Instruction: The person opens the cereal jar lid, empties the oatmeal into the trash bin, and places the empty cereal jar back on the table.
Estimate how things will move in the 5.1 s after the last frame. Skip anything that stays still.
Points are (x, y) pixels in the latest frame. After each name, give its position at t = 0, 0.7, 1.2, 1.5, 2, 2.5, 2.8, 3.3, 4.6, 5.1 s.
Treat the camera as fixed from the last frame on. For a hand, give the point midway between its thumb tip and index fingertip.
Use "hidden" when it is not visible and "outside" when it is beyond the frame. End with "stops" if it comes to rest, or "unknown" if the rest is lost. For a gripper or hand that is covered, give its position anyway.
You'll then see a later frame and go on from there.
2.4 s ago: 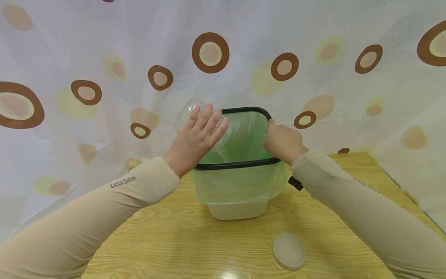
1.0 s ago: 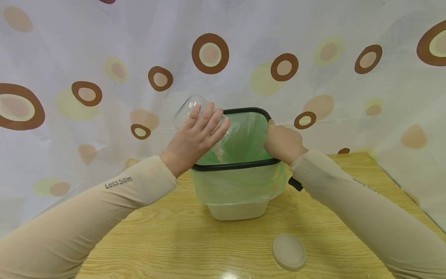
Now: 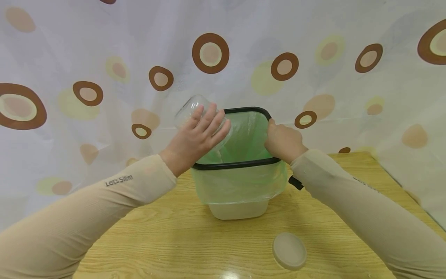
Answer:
clear plastic cereal jar: (201, 121) (204, 119) (202, 121) (203, 113) (210, 128) (200, 114) (203, 122) (204, 121) (201, 109) (205, 124)
left hand: (222, 125) (225, 121) (222, 125) (224, 120) (229, 127) (221, 118) (222, 123) (222, 122) (222, 115) (221, 121)

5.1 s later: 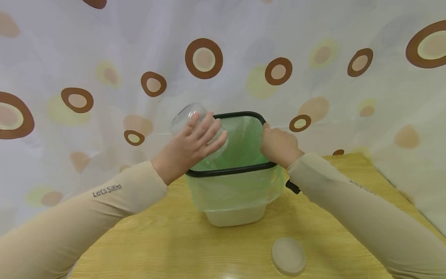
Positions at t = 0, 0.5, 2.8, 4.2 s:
clear plastic cereal jar: (199, 130) (196, 129) (194, 114) (206, 126)
left hand: (216, 128) (214, 128) (216, 124) (225, 124)

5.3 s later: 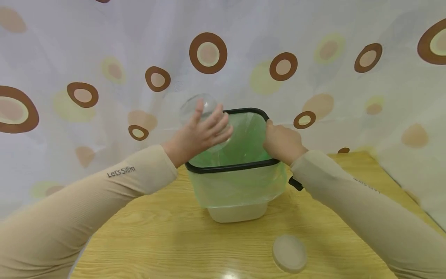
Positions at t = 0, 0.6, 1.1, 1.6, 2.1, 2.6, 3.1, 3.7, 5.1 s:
clear plastic cereal jar: hidden (193, 116) (193, 125) (195, 124) (166, 129) (159, 151) (161, 170) (165, 186) (179, 216)
right hand: (274, 130) (272, 130) (273, 130) (275, 130) (270, 124) (278, 128) (287, 133) (290, 142) (296, 160)

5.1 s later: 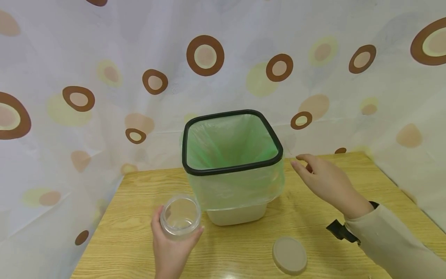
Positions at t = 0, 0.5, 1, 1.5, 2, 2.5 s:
clear plastic cereal jar: (180, 218) (185, 228) (194, 237) (200, 242) (207, 246) (210, 247)
left hand: (189, 213) (193, 223) (201, 231) (208, 237) (215, 242) (218, 242)
right hand: (295, 159) (295, 162) (295, 162) (294, 166) (295, 169) (297, 171)

